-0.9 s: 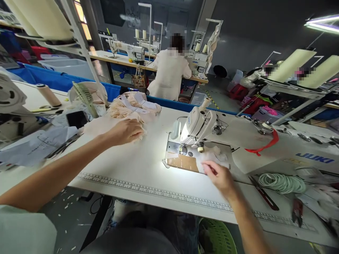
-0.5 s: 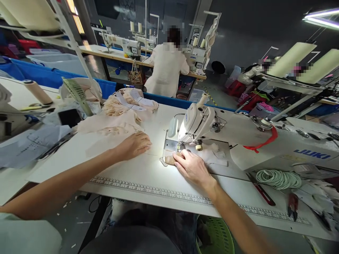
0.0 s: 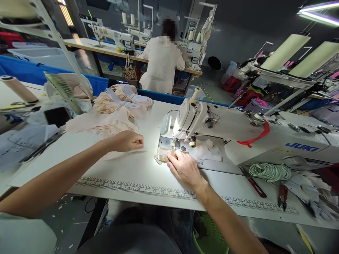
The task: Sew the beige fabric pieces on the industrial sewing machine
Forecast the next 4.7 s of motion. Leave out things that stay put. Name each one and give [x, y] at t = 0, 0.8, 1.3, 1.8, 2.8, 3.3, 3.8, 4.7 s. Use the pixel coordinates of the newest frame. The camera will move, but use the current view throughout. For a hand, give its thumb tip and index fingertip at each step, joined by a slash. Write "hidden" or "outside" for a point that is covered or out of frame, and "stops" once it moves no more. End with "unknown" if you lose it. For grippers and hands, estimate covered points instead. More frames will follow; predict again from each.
sheer beige fabric panel: [127, 152] [142, 161] [142, 161] [142, 159] [142, 155] [145, 152] [146, 153] [142, 167]
small white fabric piece: [167, 157] [168, 155] [170, 154] [171, 153] [178, 147] [181, 146] [179, 146] [163, 156]
left hand: [143, 146]/[139, 149] [165, 151]/[162, 152] [165, 150]/[163, 152] unknown
right hand: [169, 161]/[168, 155] [171, 161]/[170, 157] [174, 159]/[172, 153] [171, 159]/[170, 157] [186, 150]/[183, 151] [188, 142]/[188, 149] [188, 143]/[189, 151] [160, 160]/[163, 156]

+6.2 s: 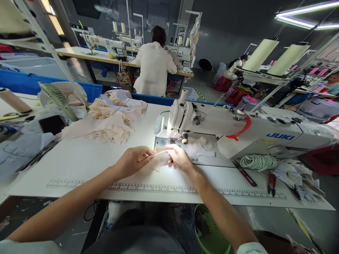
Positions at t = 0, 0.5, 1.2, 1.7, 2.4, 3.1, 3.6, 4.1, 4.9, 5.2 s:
sheer beige fabric panel: [146, 166] [131, 162] [135, 148] stops
sheer beige fabric panel: hidden hidden [110, 134] [122, 144] [143, 162] stops
small white fabric piece: [162, 158] [163, 159] [161, 157] [161, 156] [162, 154] [167, 152] [168, 152] [168, 151] [172, 146] [172, 146]
left hand: [152, 156]/[151, 158] [129, 146]/[131, 144] [123, 128]/[126, 127] unknown
right hand: [169, 153]/[164, 148] [165, 155]/[164, 154] [170, 151]/[167, 152] [175, 154]/[168, 156] [169, 163]/[163, 157] [175, 162]/[168, 160] [178, 158]/[170, 154] [173, 158]/[167, 154] [184, 153]/[175, 147] [184, 153]/[175, 148]

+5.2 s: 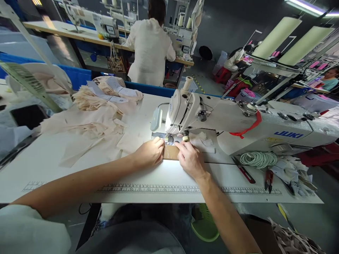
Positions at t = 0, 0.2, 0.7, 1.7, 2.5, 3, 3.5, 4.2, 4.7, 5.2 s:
sheer beige fabric panel: [129, 144] [129, 143] [130, 141] [126, 164] hidden hidden hidden hidden hidden hidden
sheer beige fabric panel: [140, 159] [140, 158] [140, 156] [134, 162] hidden hidden hidden hidden hidden hidden
small white fabric piece: [171, 143] [171, 142] [171, 142] [145, 165] hidden hidden hidden hidden hidden hidden
small white fabric piece: hidden hidden hidden hidden hidden [196, 146] [202, 143] [198, 145] [195, 149] [192, 150]
left hand: [161, 152]/[162, 150] [162, 152]/[162, 150] [163, 150]/[161, 150] [136, 151]/[130, 153] [106, 204]/[97, 211] outside [200, 144]/[199, 139] [140, 143]/[140, 146] [110, 127]/[114, 127] [109, 123]/[105, 124]
right hand: [182, 150]/[174, 145] [181, 143]/[177, 143] [180, 138]/[179, 143] [123, 206]/[126, 176] [152, 208]/[152, 209] [206, 147]/[202, 147] [208, 145]/[207, 147] [205, 150]/[205, 151] [207, 147]/[205, 144] [203, 148]/[197, 146]

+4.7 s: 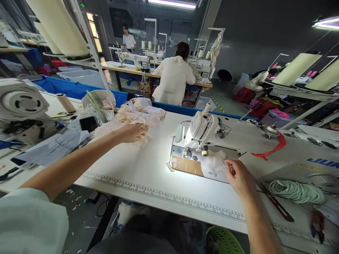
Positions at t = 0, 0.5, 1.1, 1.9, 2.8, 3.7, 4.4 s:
sheer beige fabric panel: [137, 138] [136, 136] [143, 150] [154, 165] [155, 163] [154, 167] [155, 161]
small white fabric piece: [213, 166] [210, 166] [176, 161] [182, 162] [183, 161] [182, 163] [187, 156]
left hand: [140, 136]/[143, 136] [142, 133]/[139, 133] [166, 147]/[165, 144] [182, 160]/[178, 161] [179, 157]/[177, 160] [178, 168]/[183, 167] [180, 162]/[184, 160]
right hand: [227, 166]/[225, 162] [222, 166]/[216, 163] [176, 168]/[176, 165] [185, 167]/[184, 165] [189, 167]/[186, 164] [185, 167]/[183, 164] [193, 161]/[190, 158]

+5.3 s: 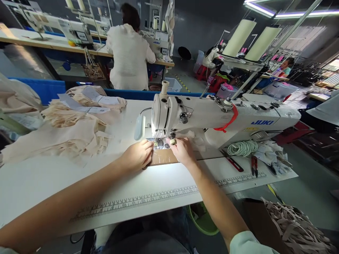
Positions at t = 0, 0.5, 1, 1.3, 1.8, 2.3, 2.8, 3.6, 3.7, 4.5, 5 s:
sheer beige fabric panel: [123, 161] [115, 164] [116, 184] [95, 193] [86, 178] [86, 178] [86, 178] [86, 178] [86, 178] [86, 178] [92, 171]
sheer beige fabric panel: hidden hidden hidden hidden [80, 148] [101, 159] [125, 172] [131, 171] [131, 172] [131, 180] [129, 169]
small white fabric piece: [162, 146] [150, 154] [143, 164] [151, 171] [148, 163] [148, 163] [148, 158] [154, 154] [154, 154] [154, 158] [160, 148]
left hand: [152, 153]/[156, 149] [136, 145]/[136, 151] [137, 166]/[132, 171] [111, 165]/[108, 170] [89, 143]/[86, 145] unknown
right hand: [168, 141]/[171, 149] [158, 155]/[156, 158] [149, 158]/[150, 152] [148, 160]/[147, 163] [157, 156]/[155, 157] [161, 164]/[156, 162] [156, 162]/[154, 155] [163, 158]/[158, 154] [162, 159]/[157, 154] [161, 159]/[155, 155] [170, 151]/[162, 146]

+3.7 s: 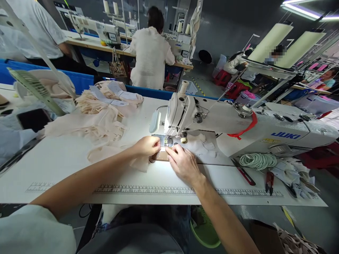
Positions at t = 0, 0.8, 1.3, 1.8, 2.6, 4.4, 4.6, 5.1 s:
sheer beige fabric panel: [140, 162] [139, 169] [139, 159] [138, 158] hidden hidden hidden hidden
small white fabric piece: [163, 150] [163, 153] [169, 145] [170, 144] [164, 143] hidden hidden hidden
small white fabric piece: hidden hidden hidden hidden hidden [194, 148] [194, 148] [205, 145]
left hand: [159, 148]/[157, 150] [159, 160]/[162, 157] [161, 153]/[161, 153] [162, 153]/[161, 152] unknown
right hand: [170, 155]/[166, 150] [169, 155]/[164, 151] [179, 149]/[172, 143] [178, 141]/[177, 145] [176, 144]/[175, 149] [205, 151]/[202, 150] [203, 148]/[201, 148] [207, 149]/[205, 149]

